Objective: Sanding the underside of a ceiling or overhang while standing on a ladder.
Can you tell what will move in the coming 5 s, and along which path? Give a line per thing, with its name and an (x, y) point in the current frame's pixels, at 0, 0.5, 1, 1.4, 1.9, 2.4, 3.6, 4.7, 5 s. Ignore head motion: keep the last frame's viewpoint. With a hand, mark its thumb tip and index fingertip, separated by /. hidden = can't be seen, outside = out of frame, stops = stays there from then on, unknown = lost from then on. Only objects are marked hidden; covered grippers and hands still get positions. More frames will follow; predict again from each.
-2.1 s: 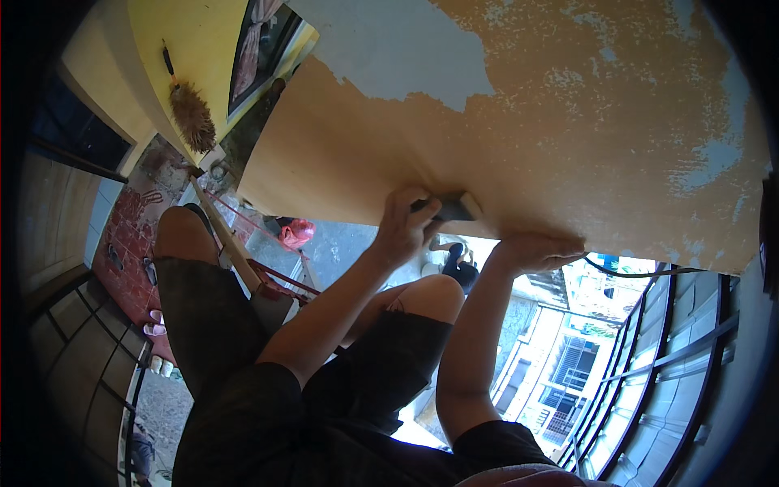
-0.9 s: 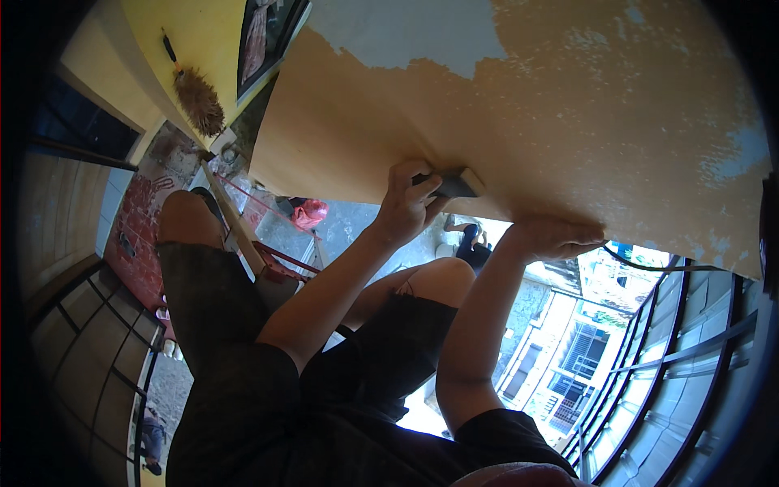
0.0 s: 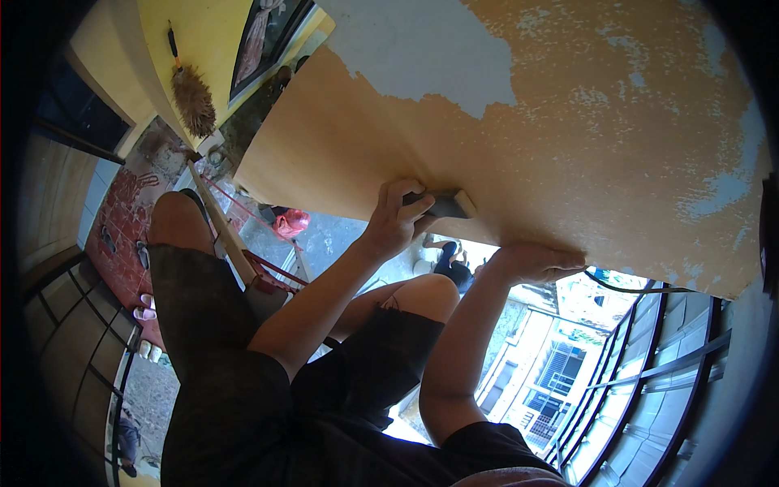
dark sanding block: (443, 203) (451, 199) (438, 199) (435, 207) (450, 213) (494, 255) (446, 202) (452, 204) (463, 197)
left hand: (436, 217)/(434, 198) (443, 216)/(441, 197) (432, 212)/(432, 194) (428, 216)/(427, 200) (443, 223)/(443, 206) (483, 269)/(485, 250) (442, 217)/(436, 197) (439, 216)/(442, 198) (446, 209)/(450, 191)

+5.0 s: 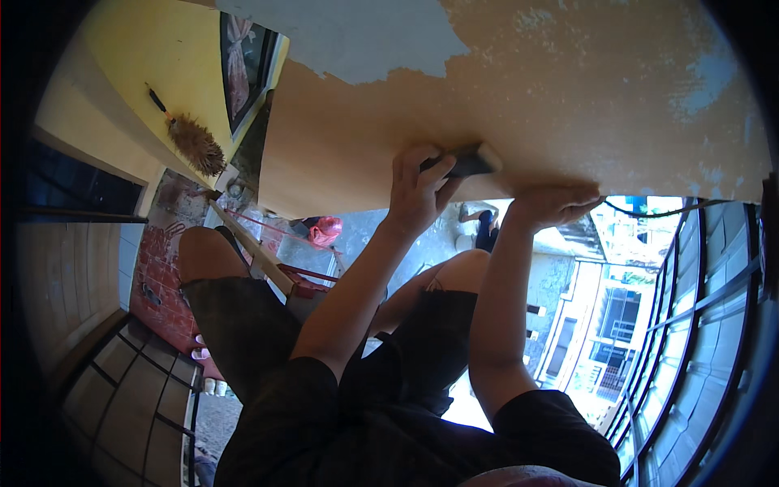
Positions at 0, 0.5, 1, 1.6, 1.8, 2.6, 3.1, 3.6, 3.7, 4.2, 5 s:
dark sanding block: (466, 161) (496, 161) (436, 165) (462, 149) (444, 162) (467, 145) (447, 162) (454, 160) (441, 169) (449, 160) (479, 155)
left hand: (455, 177)/(450, 159) (478, 183)/(477, 161) (437, 183)/(421, 164) (453, 170)/(446, 151) (444, 174)/(435, 156) (461, 175)/(452, 155) (449, 176)/(436, 157) (453, 177)/(440, 158) (443, 182)/(432, 166) (450, 177)/(440, 158) (473, 176)/(466, 156)

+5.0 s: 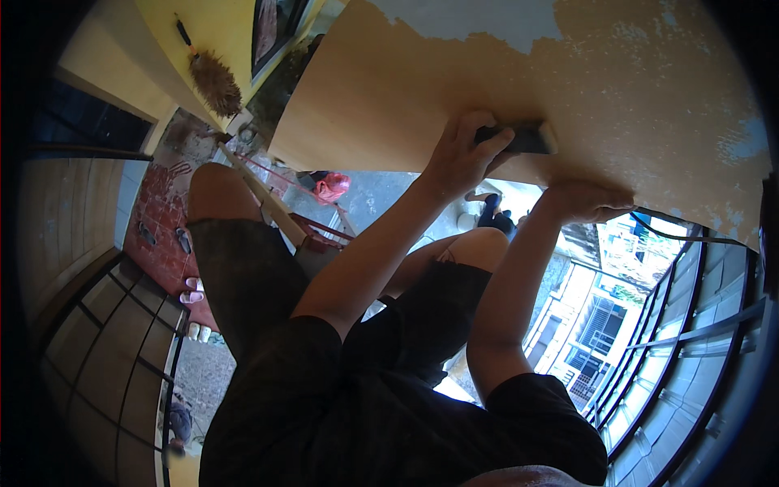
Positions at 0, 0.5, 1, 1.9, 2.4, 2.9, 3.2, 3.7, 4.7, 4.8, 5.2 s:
dark sanding block: (520, 138) (475, 146) (481, 139) (489, 134) (488, 148) (521, 147) (502, 148) (519, 142) (510, 139) (510, 140) (478, 143)
left hand: (509, 156)/(510, 135) (477, 159)/(468, 141) (479, 155)/(472, 135) (488, 149)/(485, 129) (485, 163)/(482, 147) (511, 163)/(512, 143) (493, 161)/(494, 144) (511, 158)/(515, 138) (494, 154)/(493, 132) (495, 155)/(494, 135) (480, 159)/(475, 139)

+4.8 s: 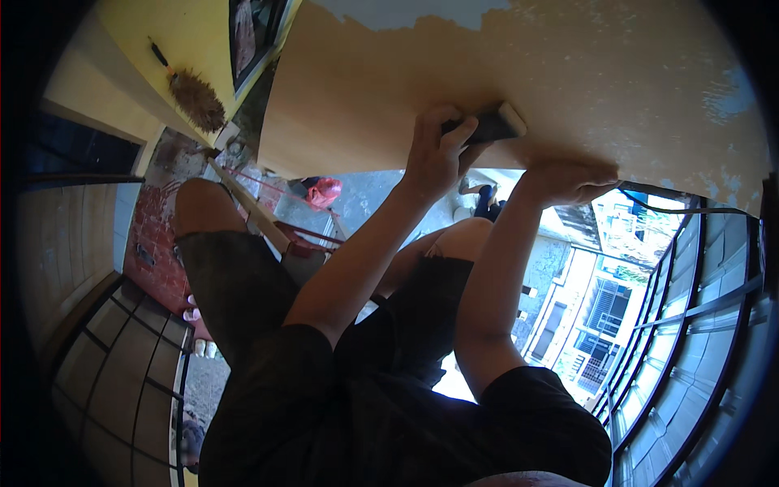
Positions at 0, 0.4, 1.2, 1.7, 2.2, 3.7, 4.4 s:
dark sanding block: (488, 125) (455, 132) (445, 123) (436, 127) (452, 134) (467, 143) (459, 148)
left hand: (474, 143)/(468, 121) (460, 148)/(450, 127) (449, 141)/(436, 118) (443, 144)/(429, 123) (459, 151)/(447, 128) (466, 157)/(462, 136) (457, 160)/(454, 145)

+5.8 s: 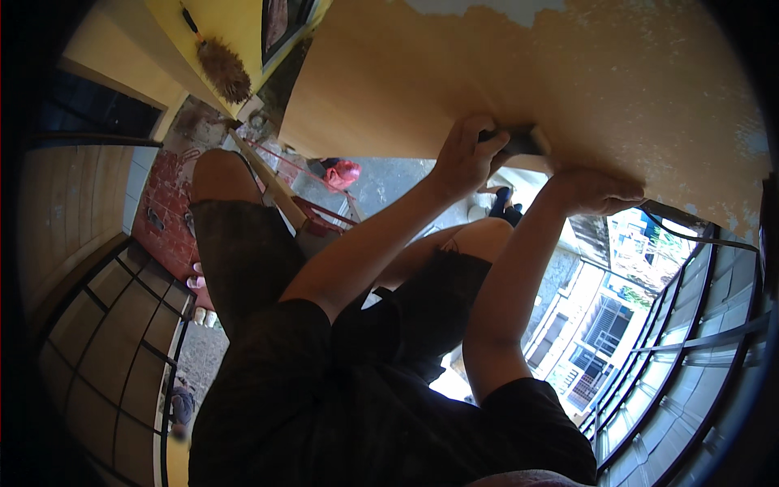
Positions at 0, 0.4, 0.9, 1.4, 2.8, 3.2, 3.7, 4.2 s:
dark sanding block: (516, 140) (515, 169) (433, 155) (398, 130) (368, 101) (365, 102) (392, 131) (398, 157)
left hand: (516, 156)/(514, 136) (502, 178)/(509, 165) (421, 171)/(425, 146) (397, 147)/(392, 119) (375, 120)/(356, 94) (378, 124)/(355, 101) (403, 149)/(385, 132) (409, 151)/(386, 141)
right hand: (644, 198)/(641, 173) (639, 196)/(634, 173) (637, 184)/(643, 167) (625, 155)/(647, 168) (634, 163)/(641, 166) (626, 158)/(645, 171) (630, 185)/(633, 169) (632, 196)/(620, 169)

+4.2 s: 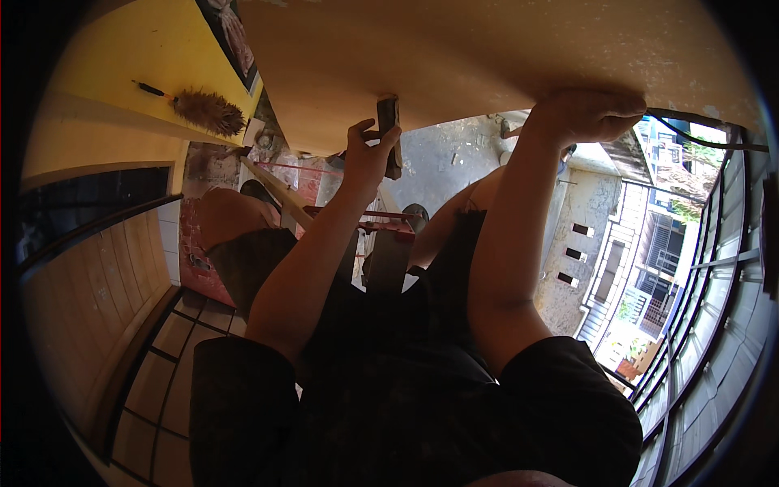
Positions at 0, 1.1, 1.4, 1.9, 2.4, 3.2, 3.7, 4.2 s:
dark sanding block: (389, 136) (386, 137) (399, 141) (406, 137) (407, 134) (398, 135) (393, 136) (400, 137)
left hand: (397, 128)/(374, 125) (386, 127)/(374, 126) (401, 135)/(398, 134) (405, 131)/(403, 125) (394, 119)/(401, 118) (376, 107)/(394, 110) (377, 109)/(391, 111) (396, 118)/(384, 110)
right hand: (643, 110)/(621, 80) (412, 160)/(430, 140) (397, 167)/(409, 145) (404, 167)/(415, 139) (412, 163)/(432, 132) (424, 159)/(396, 150) (415, 161)/(392, 150) (405, 166)/(410, 142)

